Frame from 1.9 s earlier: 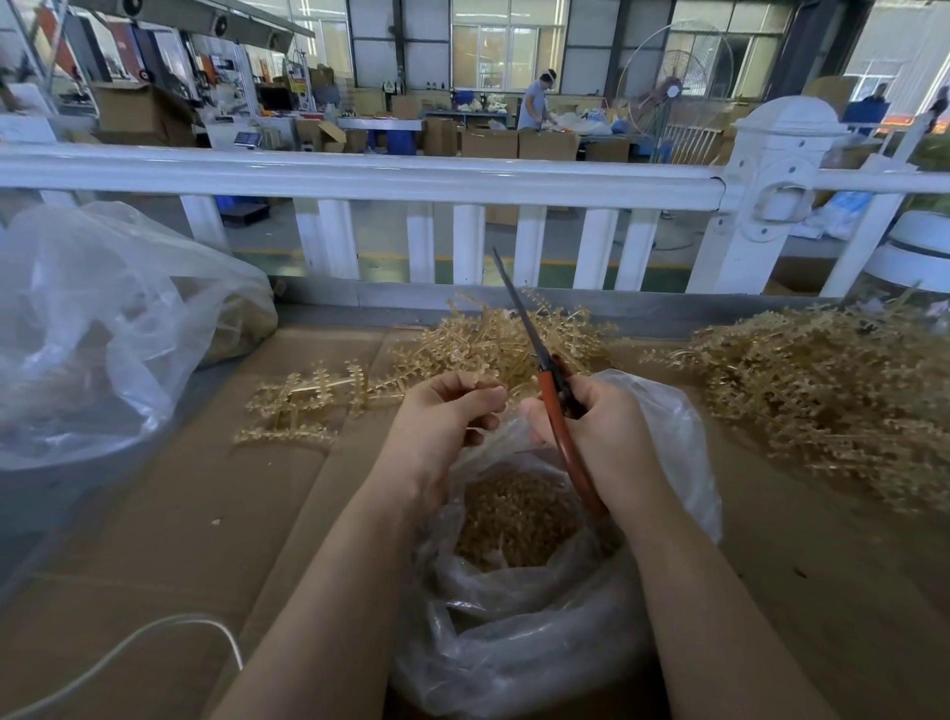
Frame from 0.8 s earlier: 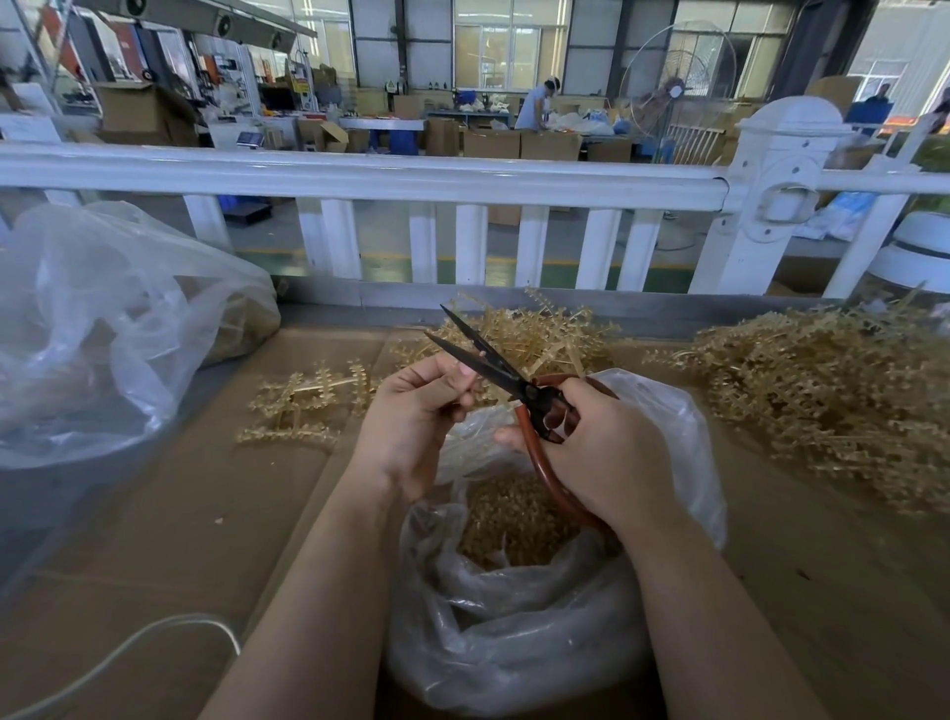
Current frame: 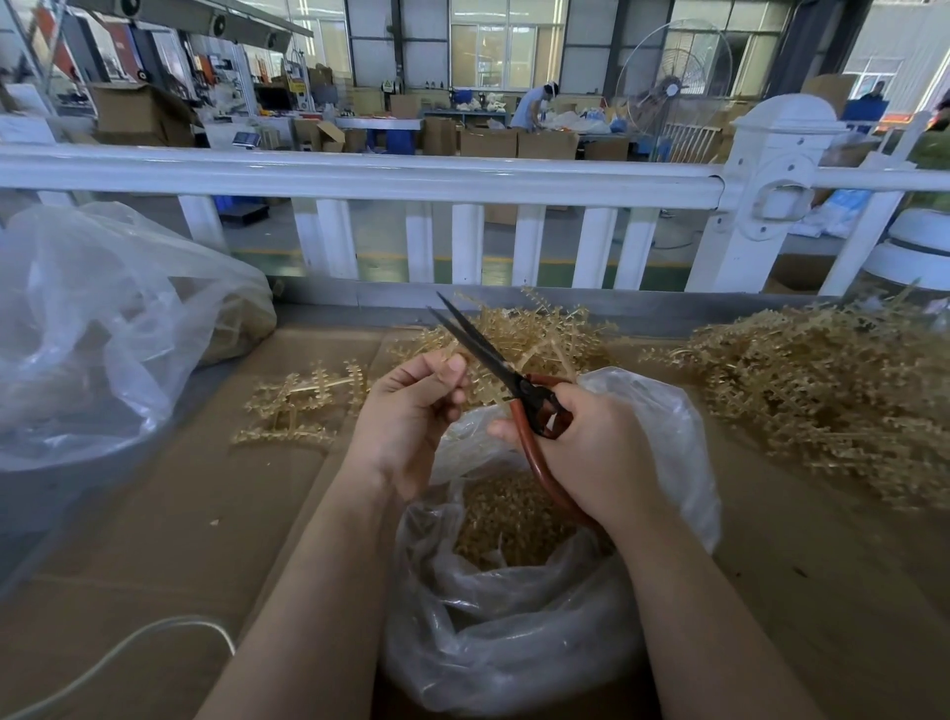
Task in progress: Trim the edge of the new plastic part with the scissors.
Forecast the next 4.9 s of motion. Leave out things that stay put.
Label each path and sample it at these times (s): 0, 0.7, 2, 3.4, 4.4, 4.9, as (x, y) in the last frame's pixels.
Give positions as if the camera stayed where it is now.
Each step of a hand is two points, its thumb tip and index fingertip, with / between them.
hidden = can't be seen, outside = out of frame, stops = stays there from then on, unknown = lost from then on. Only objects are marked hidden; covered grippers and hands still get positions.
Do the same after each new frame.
red-handled scissors: (524, 389) (527, 386) (524, 394) (525, 391) (524, 390) (561, 364)
gold plastic leafy sprig: (472, 379) (488, 385) (466, 400) (469, 404) (471, 401) (463, 388)
left hand: (468, 367)/(465, 375) (482, 373)/(478, 375) (464, 368)/(473, 372) (466, 367)/(476, 373) (468, 362)/(476, 375) (423, 359)/(447, 348)
right hand: (489, 423)/(527, 423) (506, 409)/(516, 417) (489, 425)/(528, 413) (491, 421)/(534, 418) (489, 423)/(530, 423) (530, 383)/(546, 412)

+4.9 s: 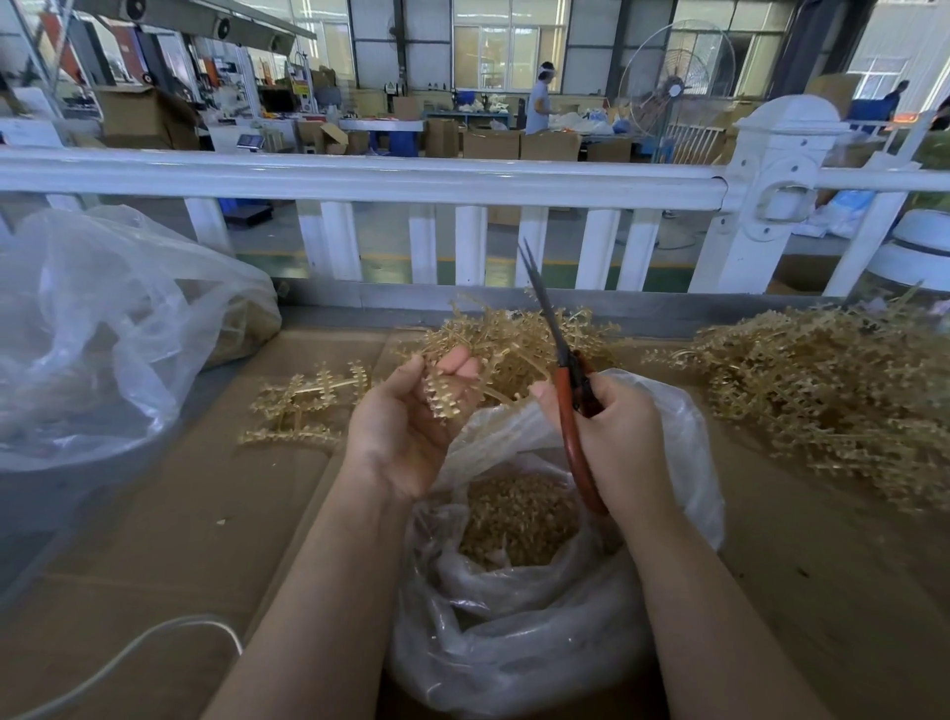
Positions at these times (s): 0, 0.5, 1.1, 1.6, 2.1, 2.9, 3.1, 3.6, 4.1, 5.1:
red-handled scissors: (566, 365) (584, 361) (627, 345) (653, 343) (688, 347) (609, 348) (594, 355) (580, 361) (571, 367) (536, 388)
gold plastic leafy sprig: (468, 389) (475, 386) (507, 383) (524, 375) (549, 377) (510, 340) (507, 344) (482, 353) (490, 342) (427, 336)
left hand: (428, 360)/(452, 349) (433, 356)/(460, 345) (438, 336)/(479, 362) (476, 343)/(488, 359) (572, 454)/(583, 471) (500, 359)/(515, 382) (488, 351)/(509, 372) (526, 381)/(529, 390) (522, 374)/(524, 392) (470, 366)/(475, 369)
right hand: (535, 384)/(551, 412) (544, 378)/(546, 402) (582, 362)/(568, 394) (596, 355)/(586, 384) (625, 345)/(628, 378) (554, 369)/(547, 385) (539, 384)/(538, 402) (527, 392)/(535, 397) (523, 388)/(528, 401) (498, 425)/(532, 400)

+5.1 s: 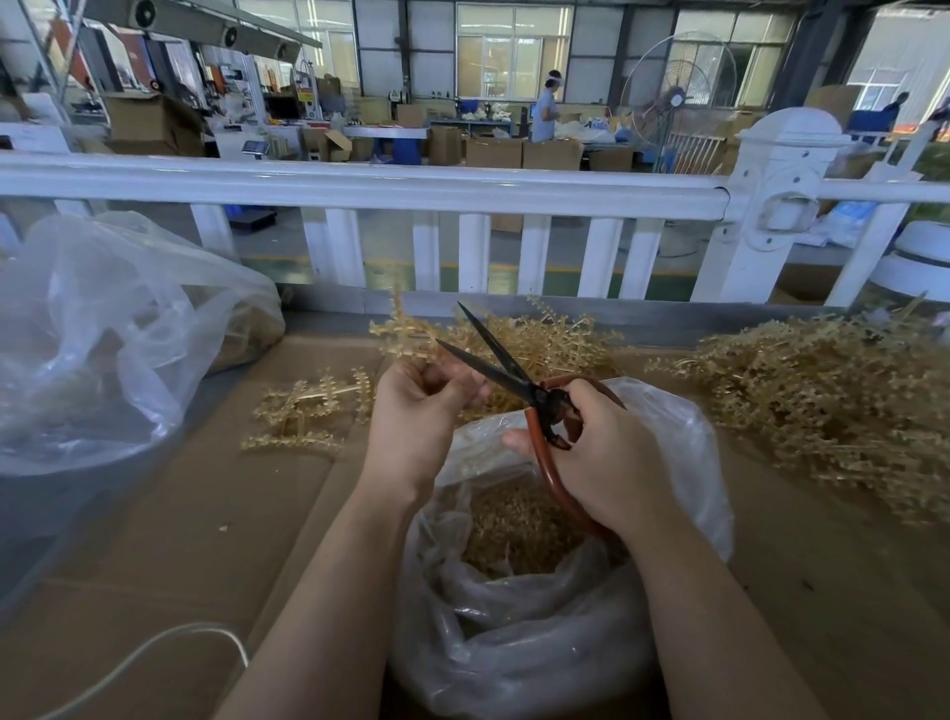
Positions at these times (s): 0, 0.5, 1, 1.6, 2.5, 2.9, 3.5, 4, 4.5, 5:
gold plastic leafy sprig: (430, 344) (427, 334) (424, 333) (424, 333) (452, 341) (455, 337) (459, 342) (461, 346) (465, 350) (463, 355)
left hand: (473, 375)/(478, 378) (466, 379)/(462, 372) (460, 377)/(456, 379) (463, 376)/(459, 380) (465, 382)/(479, 381) (469, 384)/(472, 386) (464, 369)/(473, 374) (466, 373)/(481, 376) (465, 370)/(477, 376) (447, 352)/(467, 365)
right hand: (501, 434)/(535, 409) (499, 441)/(532, 415) (499, 438)/(528, 413) (497, 438)/(526, 412) (502, 434)/(535, 413) (504, 435)/(538, 420) stops

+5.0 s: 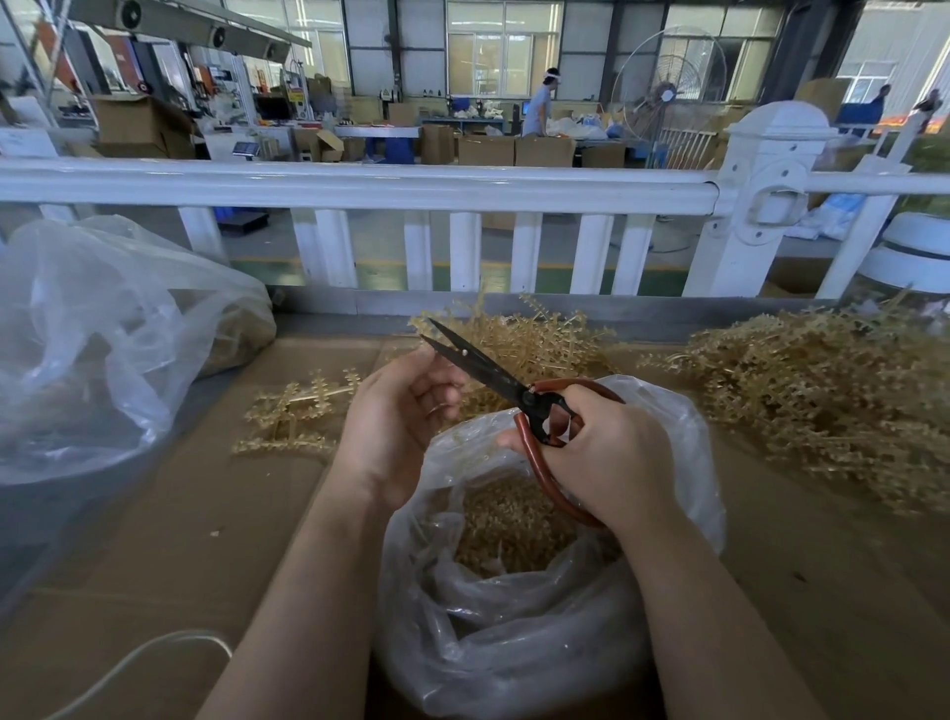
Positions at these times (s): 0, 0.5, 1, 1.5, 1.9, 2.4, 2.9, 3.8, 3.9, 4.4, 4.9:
gold plastic leafy sprig: (454, 353) (455, 360) (468, 367) (472, 364) (474, 364) (474, 366) (476, 362) (480, 361) (483, 361) (482, 366) (481, 381)
left hand: (438, 350)/(458, 363) (444, 356)/(457, 363) (466, 375)/(478, 373) (473, 377)/(485, 374) (474, 376)/(488, 372) (470, 375)/(477, 373) (476, 379)/(484, 382) (460, 362)/(475, 364) (457, 360)/(474, 359) (460, 367)/(469, 356) (477, 382)/(482, 387)

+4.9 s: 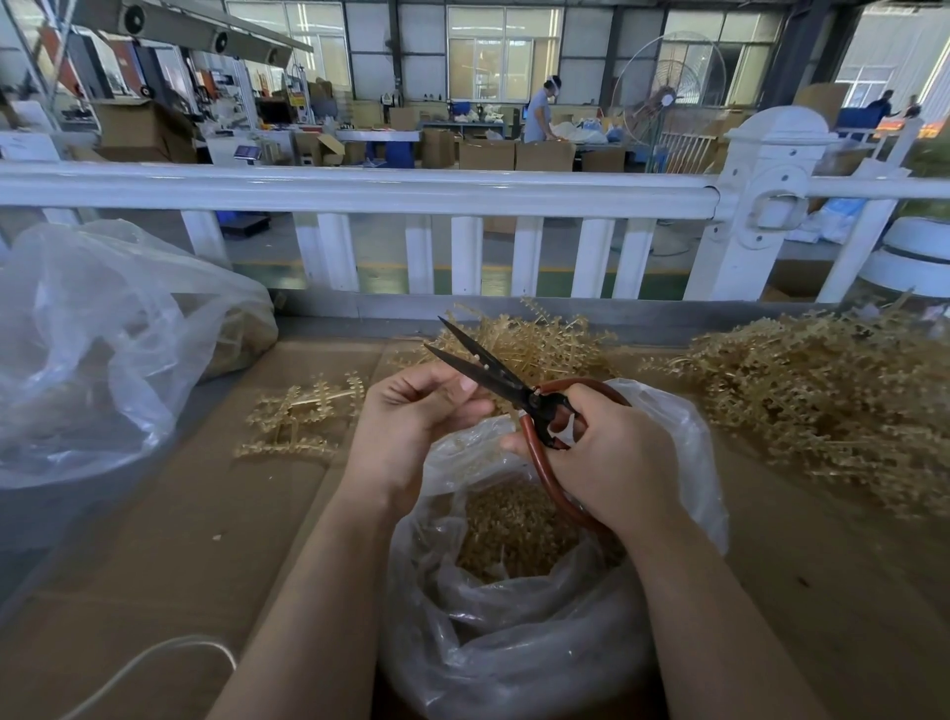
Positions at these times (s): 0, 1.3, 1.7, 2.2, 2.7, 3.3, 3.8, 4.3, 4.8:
red-handled scissors: (534, 402) (530, 404) (530, 403) (573, 373) (591, 365) (566, 371) (539, 395) (532, 402) (530, 403)
gold plastic leafy sprig: (481, 386) (474, 390) (474, 388) (491, 382) (514, 370) (481, 359) (443, 334) (455, 350) (457, 348)
left hand: (477, 387)/(482, 392) (470, 389)/(472, 389) (472, 390)/(477, 387) (463, 366)/(471, 357) (482, 349)/(507, 370) (510, 395)/(511, 389) (460, 363)/(465, 363) (482, 383)/(480, 382) (481, 383)/(475, 381)
right hand: (507, 430)/(536, 414) (499, 431)/(533, 417) (502, 431)/(536, 421) (539, 394)/(548, 426) (545, 399)/(552, 403) (527, 398)/(537, 416) (510, 422)/(528, 408) (499, 434)/(526, 407) (496, 434)/(526, 417)

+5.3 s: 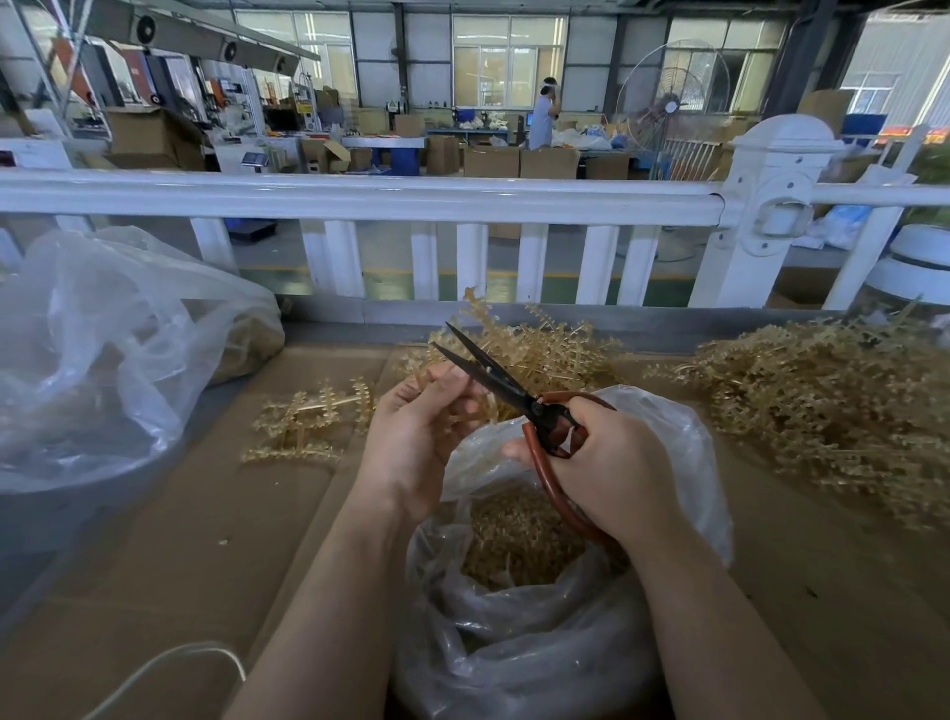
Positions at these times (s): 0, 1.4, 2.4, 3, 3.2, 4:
gold plastic leafy sprig: (466, 359) (466, 365) (462, 370) (472, 385) stops
left hand: (471, 377)/(477, 384) (474, 383)/(479, 373) (459, 377)/(467, 376) (471, 394)/(465, 396) (479, 394)/(473, 398) (485, 391)/(488, 389)
right hand: (503, 442)/(537, 431) (510, 437)/(546, 428) (511, 440)/(547, 438) (513, 440)/(542, 426) (512, 438)/(554, 439) (511, 439)/(542, 430)

